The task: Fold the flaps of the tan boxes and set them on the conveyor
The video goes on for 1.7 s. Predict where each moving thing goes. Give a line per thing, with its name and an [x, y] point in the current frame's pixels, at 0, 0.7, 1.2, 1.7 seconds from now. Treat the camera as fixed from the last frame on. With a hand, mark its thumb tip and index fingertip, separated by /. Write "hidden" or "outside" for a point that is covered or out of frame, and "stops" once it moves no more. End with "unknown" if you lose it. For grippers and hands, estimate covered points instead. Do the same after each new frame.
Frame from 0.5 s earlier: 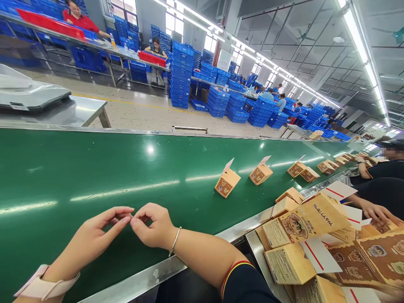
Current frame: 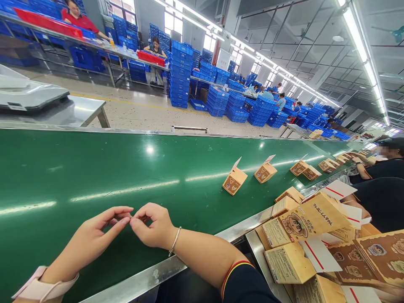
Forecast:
left hand: [133, 218]/[130, 214] [132, 218]/[129, 214] [130, 215]/[127, 219] [128, 215]/[124, 225]
right hand: [126, 223]/[133, 225] [125, 224]/[132, 225] [122, 224]/[126, 222] [119, 226]/[123, 226]

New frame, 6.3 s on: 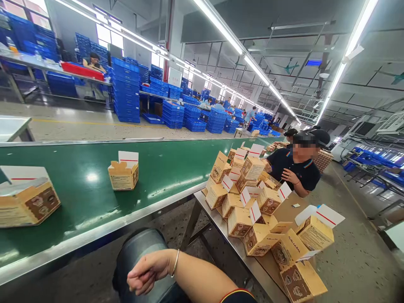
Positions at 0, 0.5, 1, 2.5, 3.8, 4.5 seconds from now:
tan printed carton with white lid flap: [124, 174] [124, 174] [124, 174] [167, 170] [175, 156] [175, 156]
tan printed carton with white lid flap: [27, 202] [27, 202] [27, 202] [27, 202] [159, 167] [194, 160]
right hand: [122, 281]/[135, 283] [146, 231]/[151, 237] [155, 169]/[168, 157] [177, 168]/[186, 164] [162, 161]/[170, 161] [154, 171]/[165, 161]

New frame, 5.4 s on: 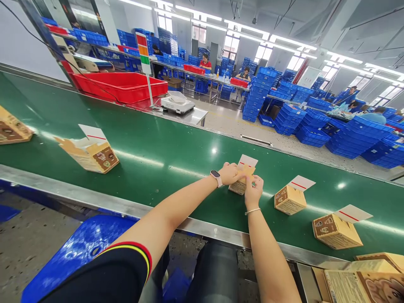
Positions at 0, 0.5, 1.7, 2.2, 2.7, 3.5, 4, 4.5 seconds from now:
tan printed carton with white lid flap: [241, 179] [247, 182] [323, 227] stops
left hand: [244, 176]/[242, 181] [253, 175]/[246, 170] unknown
right hand: [248, 177]/[248, 182] [252, 175]/[259, 177] outside/[159, 302] outside outside [173, 302]/outside [189, 296]/[188, 297] [199, 295]/[195, 298]

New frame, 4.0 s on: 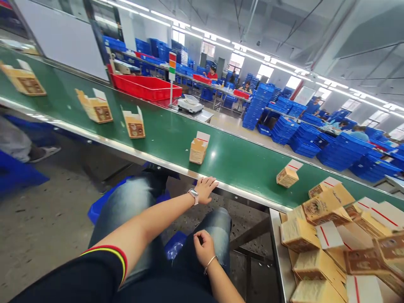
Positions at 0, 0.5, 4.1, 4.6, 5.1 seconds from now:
left hand: [209, 200]/[218, 185] [212, 189]/[217, 180] unknown
right hand: [194, 237]/[192, 241] [203, 230]/[199, 235] unknown

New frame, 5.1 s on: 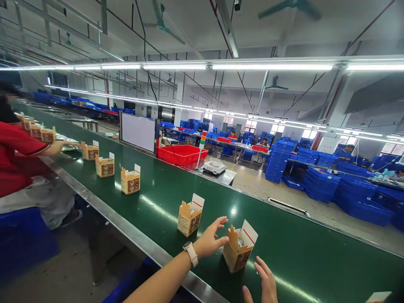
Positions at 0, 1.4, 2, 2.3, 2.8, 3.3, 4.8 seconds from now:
tan printed carton with white lid flap: [238, 250] [270, 263] [287, 265] stops
tan printed carton with white lid flap: [189, 219] [189, 219] [220, 236] [230, 240] [237, 252] [248, 259] [286, 291]
left hand: [230, 238]/[228, 219] [264, 250]/[258, 238] [215, 241]/[215, 219] [229, 235]/[232, 234] [239, 239]/[236, 232] [220, 215]/[217, 218] [229, 235]/[225, 235]
right hand: [242, 281]/[249, 260] [281, 250]/[288, 251] [228, 245]/[231, 229] [232, 237]/[230, 234] [241, 239]/[245, 234] [248, 253]/[245, 251] [233, 278]/[230, 286]

